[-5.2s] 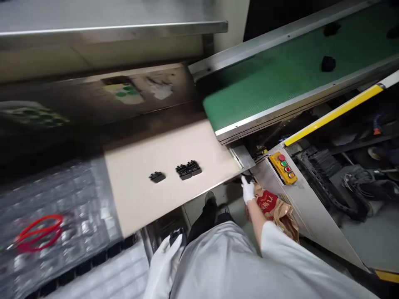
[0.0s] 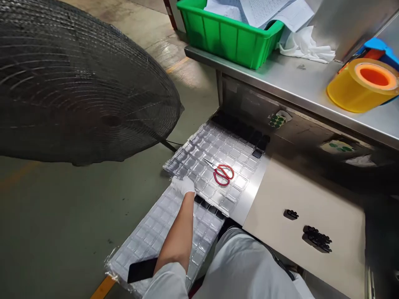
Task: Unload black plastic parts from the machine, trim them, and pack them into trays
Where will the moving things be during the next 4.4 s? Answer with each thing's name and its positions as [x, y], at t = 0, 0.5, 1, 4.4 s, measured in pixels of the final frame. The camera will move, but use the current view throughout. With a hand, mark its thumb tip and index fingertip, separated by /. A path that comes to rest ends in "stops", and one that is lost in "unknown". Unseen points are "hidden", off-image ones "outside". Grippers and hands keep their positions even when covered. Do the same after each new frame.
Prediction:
black plastic part: [291, 214] [291, 214] [281, 240] [218, 222]
black hand tool: hidden [299, 291] outside outside
left hand: [185, 172]/[179, 174] [275, 218]/[272, 204] [282, 246]/[278, 227] [217, 222]/[217, 220]

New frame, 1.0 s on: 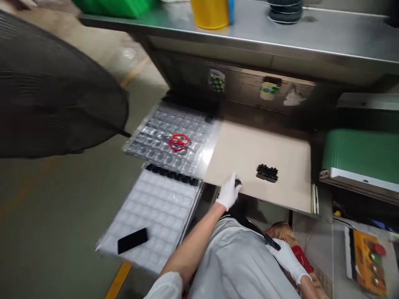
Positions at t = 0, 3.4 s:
black plastic part: [238, 183] [190, 191]
black hand tool: [271, 242] [241, 232]
left hand: [237, 186]/[234, 174] [188, 190]/[190, 190]
right hand: [264, 240]/[266, 243] [237, 237]/[237, 232]

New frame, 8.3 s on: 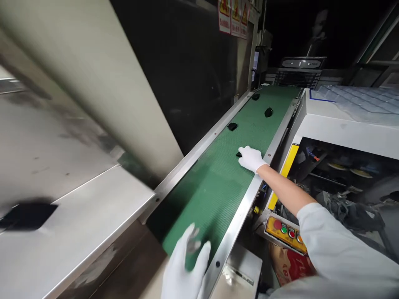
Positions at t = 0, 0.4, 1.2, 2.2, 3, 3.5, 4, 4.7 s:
black plastic part: [240, 154] [241, 169] [245, 248] hidden hidden hidden outside hidden
right hand: [241, 158]/[241, 155] [239, 159]/[241, 158] [234, 235]/[232, 251] unknown

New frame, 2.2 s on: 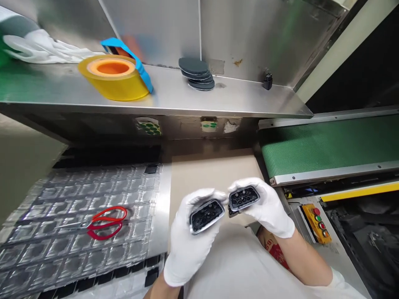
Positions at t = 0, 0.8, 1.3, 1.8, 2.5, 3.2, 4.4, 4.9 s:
black plastic part: [244, 198] [242, 194] [242, 182] [236, 193] [249, 186] [258, 191] [245, 192] [242, 200]
black plastic part: [206, 216] [218, 194] [216, 175] [214, 190] [231, 194] [238, 194] [225, 203] [215, 209]
left hand: [223, 209]/[213, 195] [231, 200]/[225, 193] [222, 182]/[223, 179] [213, 180]/[215, 187] [237, 198]/[224, 183] [249, 199]/[232, 185] [227, 206]/[227, 194] [221, 215]/[215, 204]
right hand: [239, 211]/[238, 189] [235, 204]/[235, 188] [236, 190]/[235, 179] [235, 186]/[234, 183] [248, 192]/[254, 174] [251, 195]/[260, 178] [243, 196]/[245, 187] [240, 205]/[242, 193]

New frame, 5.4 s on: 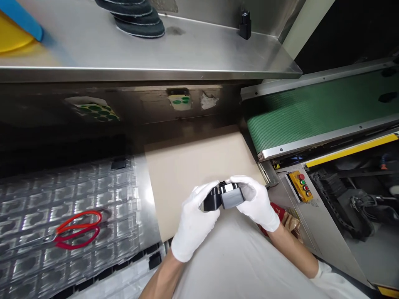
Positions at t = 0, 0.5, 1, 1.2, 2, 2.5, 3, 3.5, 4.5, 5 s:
black plastic part: [231, 196] [233, 195] [230, 200] [229, 193] [227, 167] [229, 172] [238, 175] [242, 171] [227, 178] [227, 178]
black plastic part: [213, 199] [211, 201] [217, 202] [215, 200] [204, 198] [207, 187] [216, 172] [234, 171] [214, 177] [212, 200]
white-handled trimming knife: [264, 172] [264, 172] [264, 172] [264, 172] [264, 172] [264, 172] [264, 172] [264, 172] [261, 164] [236, 191]
left hand: [211, 208]/[220, 183] [216, 204]/[214, 185] [218, 202]/[210, 179] [216, 203]/[213, 182] [217, 203]/[209, 193] [219, 190]/[212, 184] [227, 178]/[222, 173] [236, 179]/[237, 175] [227, 182]/[218, 173] [228, 203]/[216, 191]
right hand: [235, 201]/[230, 180] [237, 202]/[232, 180] [233, 202]/[214, 184] [233, 198]/[221, 178] [226, 170]/[223, 163] [229, 172]/[226, 164] [238, 174]/[237, 170] [241, 170]/[241, 165] [259, 168]/[261, 170] [242, 198]/[238, 195]

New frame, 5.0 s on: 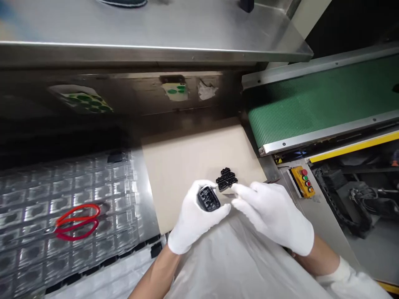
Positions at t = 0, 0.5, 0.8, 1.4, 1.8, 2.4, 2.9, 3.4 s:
black plastic part: [208, 199] [205, 202] [207, 200] [238, 196] [226, 184] [209, 169] [216, 174] hidden
white-handled trimming knife: [232, 193] [212, 201] [218, 201] [251, 199] [259, 208] [268, 218] [251, 177] [255, 167]
left hand: [225, 202]/[213, 188] [217, 202]/[209, 192] [219, 198]/[212, 193] [242, 203]/[240, 197] [255, 221]/[259, 218] [217, 176]/[213, 168] [217, 178]/[213, 175] unknown
right hand: [239, 198]/[235, 194] [222, 204]/[229, 207] [231, 209]/[232, 213] [243, 198]/[249, 210] [263, 216]/[263, 230] [267, 217]/[264, 224] [251, 178]/[252, 181] [256, 175]/[255, 168]

